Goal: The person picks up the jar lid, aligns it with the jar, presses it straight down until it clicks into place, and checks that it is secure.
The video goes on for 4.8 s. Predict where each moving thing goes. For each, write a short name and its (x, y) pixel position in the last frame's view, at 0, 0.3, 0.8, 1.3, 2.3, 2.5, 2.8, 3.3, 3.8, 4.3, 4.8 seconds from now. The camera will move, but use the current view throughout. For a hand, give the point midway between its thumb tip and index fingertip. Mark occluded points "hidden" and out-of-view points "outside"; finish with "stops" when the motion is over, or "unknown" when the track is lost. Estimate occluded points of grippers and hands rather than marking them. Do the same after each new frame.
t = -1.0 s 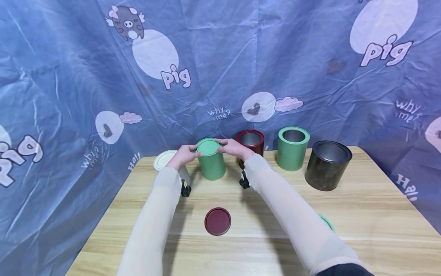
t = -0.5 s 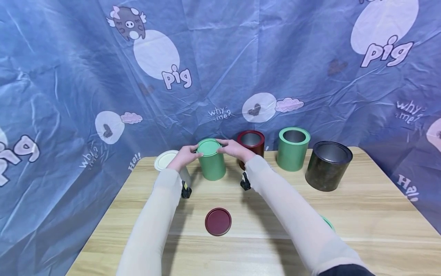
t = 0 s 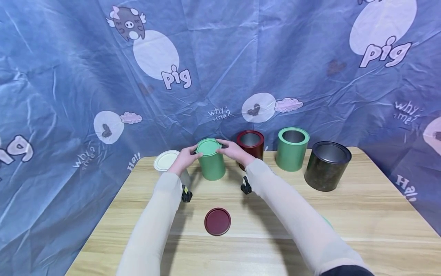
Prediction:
left hand: (203, 148) (203, 149) (200, 151) (204, 165) (212, 206) (212, 213) (213, 220) (214, 225) stops
right hand: (219, 145) (221, 144) (223, 150) (227, 166) (232, 212) (231, 217) (231, 222) (230, 225) stops

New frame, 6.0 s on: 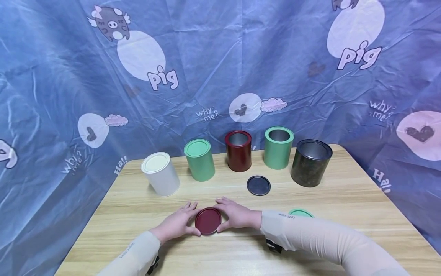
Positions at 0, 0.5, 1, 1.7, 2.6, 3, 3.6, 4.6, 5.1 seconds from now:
dark red round lid: (207, 221) (207, 219) (210, 215) (216, 199) (227, 176) (230, 167) (236, 155) (240, 141) (239, 138)
left hand: (205, 224) (205, 222) (207, 218) (214, 200) (224, 178) (228, 168) (233, 156) (238, 141) (237, 138)
right hand: (219, 222) (218, 220) (219, 215) (227, 198) (240, 175) (244, 165) (249, 154) (253, 140) (251, 137)

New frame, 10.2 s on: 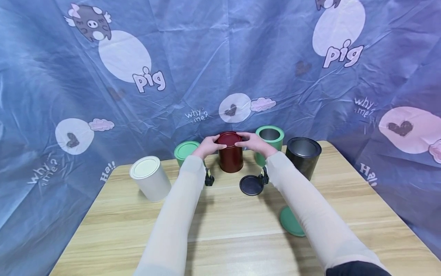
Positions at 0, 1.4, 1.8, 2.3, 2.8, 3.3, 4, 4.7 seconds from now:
left hand: (227, 140) (227, 140) (227, 140) (227, 140) (226, 139) (233, 147) (263, 179) (289, 215)
right hand: (240, 138) (240, 138) (240, 138) (241, 137) (245, 137) (256, 149) (288, 176) (309, 210)

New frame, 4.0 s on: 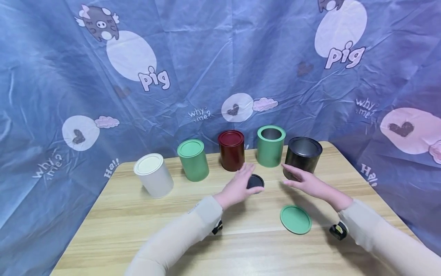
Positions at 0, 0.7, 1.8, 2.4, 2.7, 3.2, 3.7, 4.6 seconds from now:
green round lid: (296, 219) (296, 219) (296, 219) (297, 220) (296, 219) (296, 220) (296, 219) (293, 198)
left hand: (264, 177) (289, 213) (291, 222) (293, 221) (292, 221) (291, 221) (291, 219) (288, 196)
right hand: (289, 174) (309, 208) (310, 221) (310, 221) (309, 221) (309, 221) (308, 218) (307, 198)

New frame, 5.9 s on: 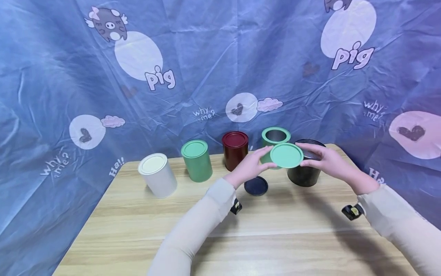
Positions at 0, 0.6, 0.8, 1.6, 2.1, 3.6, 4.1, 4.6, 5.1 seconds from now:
green round lid: (287, 156) (279, 139) (277, 136) (275, 127) (276, 129) (275, 133) stops
left hand: (281, 156) (274, 141) (274, 136) (273, 128) (274, 130) (273, 133) stops
right hand: (304, 155) (294, 139) (292, 136) (288, 127) (289, 129) (288, 133) stops

